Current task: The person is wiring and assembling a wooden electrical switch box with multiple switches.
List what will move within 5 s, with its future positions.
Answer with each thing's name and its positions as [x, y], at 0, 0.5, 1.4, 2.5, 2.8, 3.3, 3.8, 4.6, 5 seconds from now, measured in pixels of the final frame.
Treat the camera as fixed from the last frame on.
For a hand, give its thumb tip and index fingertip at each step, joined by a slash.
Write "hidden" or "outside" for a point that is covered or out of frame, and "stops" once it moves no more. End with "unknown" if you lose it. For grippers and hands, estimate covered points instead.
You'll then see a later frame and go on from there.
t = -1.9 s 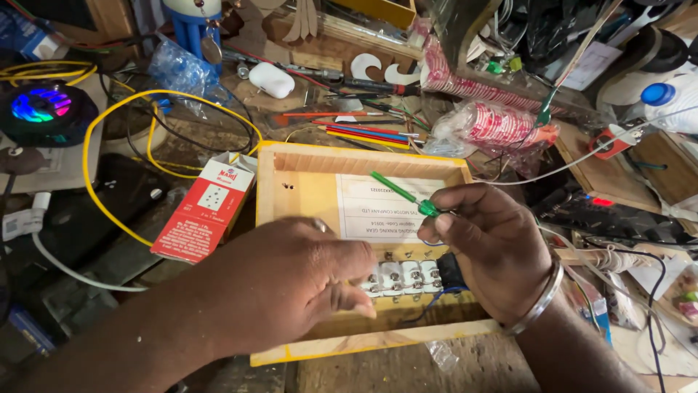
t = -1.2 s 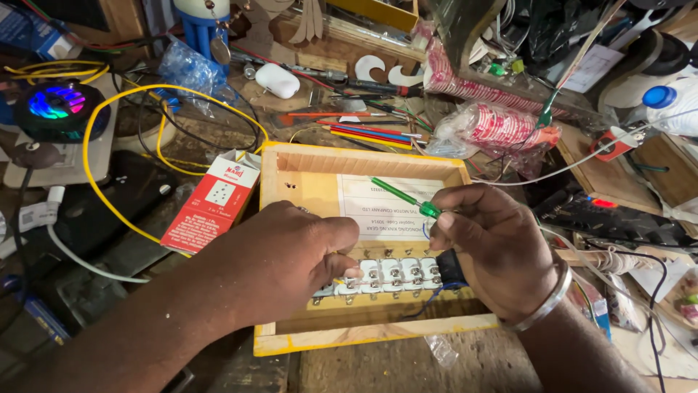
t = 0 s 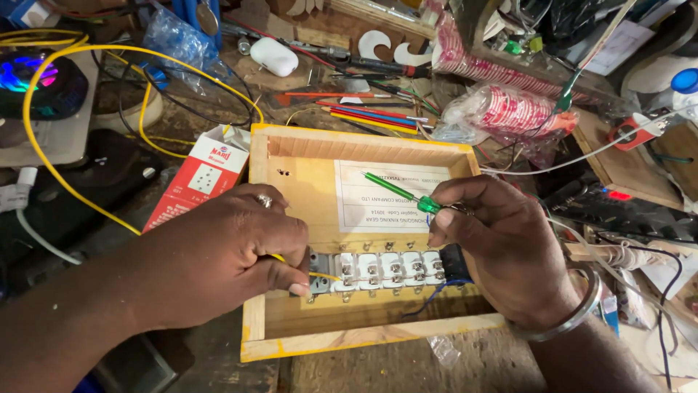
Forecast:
green tester screwdriver: [425, 203] [427, 201] [490, 214] [424, 234] [401, 233] [401, 243] [398, 246] [359, 261] [355, 265]
yellow electrical wire: [61, 52] [64, 52] [68, 57] [53, 53] [31, 64] [27, 60] [25, 62] outside outside
left hand: [307, 297]/[283, 279] [306, 300]/[276, 281] [315, 277]/[282, 269] [313, 278]/[279, 267] [310, 276]/[284, 268] [309, 274]/[285, 263] [310, 270]/[281, 261] [307, 276]/[268, 267] [306, 279]/[275, 269]
right hand: [448, 220]/[441, 200] [449, 218]/[442, 199] [519, 200]/[540, 161] [439, 239]/[467, 176] [421, 238]/[443, 167] [425, 245]/[443, 176] [420, 248]/[434, 180] [378, 265]/[367, 223] [373, 271]/[364, 229]

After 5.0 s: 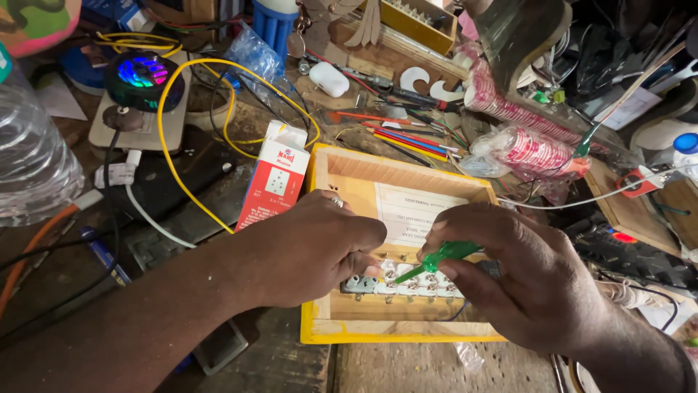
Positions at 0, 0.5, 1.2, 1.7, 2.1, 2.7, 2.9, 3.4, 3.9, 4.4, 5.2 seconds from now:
green tester screwdriver: [435, 261] [432, 256] [411, 265] [408, 272] [409, 273] [405, 277] [407, 276] [404, 275] [401, 281] [406, 277] [407, 278]
yellow electrical wire: [182, 66] [178, 64] [162, 66] [163, 67] [160, 66] [161, 68] [160, 66] [159, 65] stops
left hand: [377, 272]/[351, 261] [379, 271]/[352, 258] [371, 264]/[352, 260] [374, 272]/[351, 254] [369, 265]/[351, 256] [372, 266]/[351, 257] [373, 271]/[349, 257] [363, 267]/[349, 257] [366, 271]/[352, 256] [366, 276]/[346, 260] [359, 271]/[347, 260]
right hand: [449, 267]/[448, 231] [453, 274]/[450, 247] [457, 260]/[452, 250] [457, 280]/[453, 266] [463, 284]/[444, 266] [464, 298]/[450, 276] [468, 287]/[455, 266] [441, 280]/[454, 262] [444, 291]/[444, 274] [439, 286]/[439, 270] [437, 286]/[433, 263]

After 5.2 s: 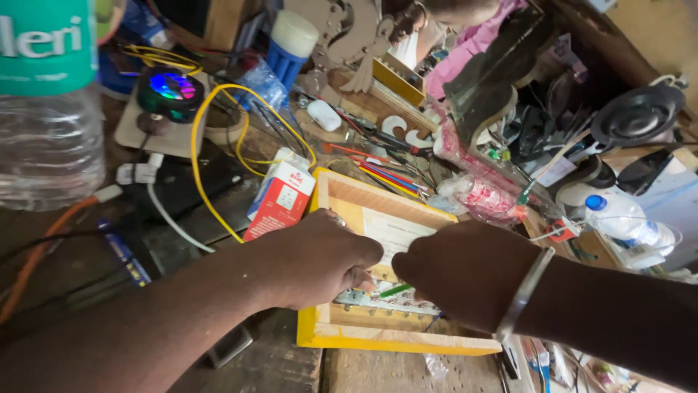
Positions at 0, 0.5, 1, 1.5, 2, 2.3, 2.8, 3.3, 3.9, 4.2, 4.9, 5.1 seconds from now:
green tester screwdriver: [399, 289] [397, 289] [390, 292] [426, 281] [426, 285] [425, 286] [425, 287] [421, 286] [415, 289] stops
right hand: [424, 297]/[421, 278] [428, 300]/[421, 285] [436, 306]/[427, 289] [448, 293]/[451, 273] [451, 298]/[458, 281] [447, 298]/[458, 282] [447, 299]/[460, 284] [460, 298]/[454, 283] [442, 303]/[442, 280] [436, 306]/[441, 285] [436, 304]/[442, 283] [437, 306]/[434, 280]

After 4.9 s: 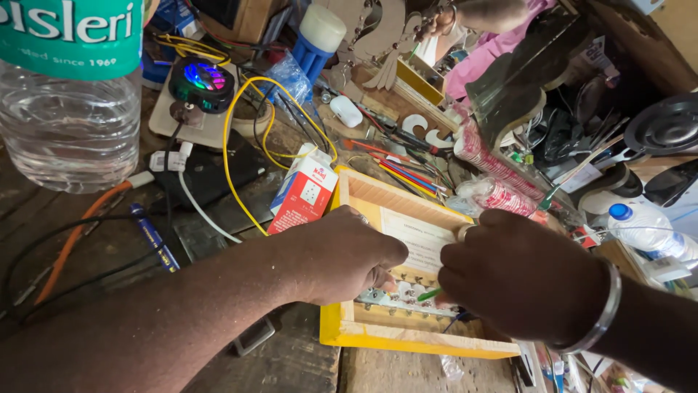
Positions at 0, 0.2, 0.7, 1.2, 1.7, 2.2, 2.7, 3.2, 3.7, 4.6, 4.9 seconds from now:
green tester screwdriver: [432, 294] [433, 294] [434, 296] [430, 296] [436, 296] [444, 303] [466, 296] [466, 299] [461, 298] stops
right hand: [458, 310]/[466, 289] [459, 312]/[458, 285] [468, 310]/[461, 288] [471, 313]/[464, 293] [476, 309]/[467, 288] [462, 310]/[470, 294] [490, 317]/[483, 292] [489, 321]/[487, 296] [490, 314]/[490, 296] [488, 308]/[497, 288] [483, 307]/[494, 290]

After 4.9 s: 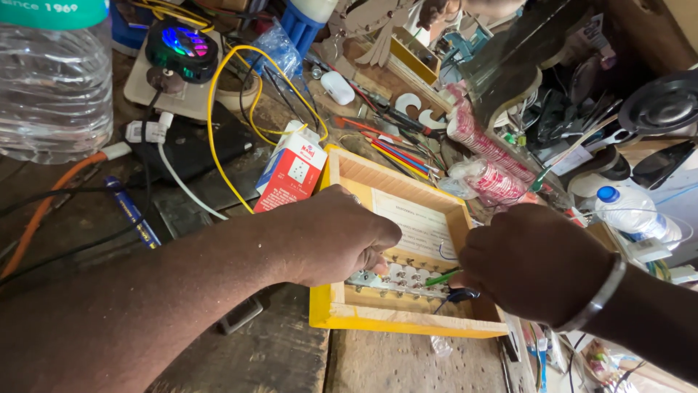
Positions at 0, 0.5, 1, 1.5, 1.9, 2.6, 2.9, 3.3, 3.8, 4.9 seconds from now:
green tester screwdriver: [445, 277] [439, 281] [456, 277] [452, 277] [452, 279] [441, 280] [439, 283] [443, 279] [450, 283] [473, 284]
right hand: [470, 288]/[481, 271] [469, 298]/[477, 278] [485, 295]/[486, 272] [481, 296]/[480, 268] [481, 298]/[483, 275] [477, 291]/[471, 275] [473, 300]/[465, 283] [473, 291]/[458, 263] [462, 293]/[470, 281] [497, 300]/[488, 279]

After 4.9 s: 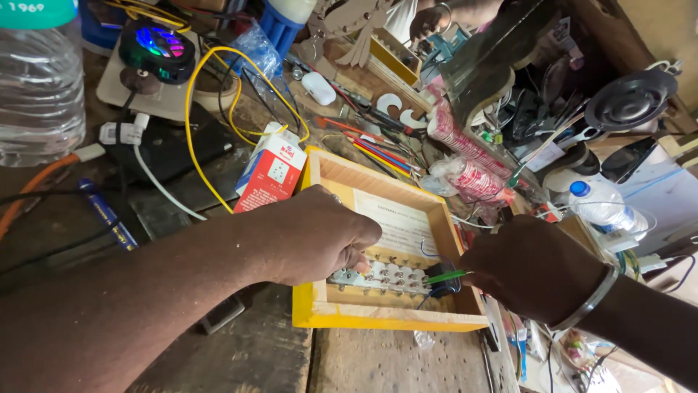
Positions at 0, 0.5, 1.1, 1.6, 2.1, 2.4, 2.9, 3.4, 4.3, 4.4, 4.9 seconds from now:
green tester screwdriver: [450, 275] [447, 275] [446, 275] [441, 273] [444, 272] [444, 274] [438, 272] stops
right hand: [474, 289]/[465, 270] [466, 288]/[470, 275] [471, 288]/[469, 274] [482, 277]/[459, 261] [473, 278]/[462, 258] [467, 282]/[466, 264] [467, 273]/[450, 253] [471, 273]/[450, 258] [474, 280]/[471, 268] [469, 281]/[474, 265] [457, 270]/[453, 258]

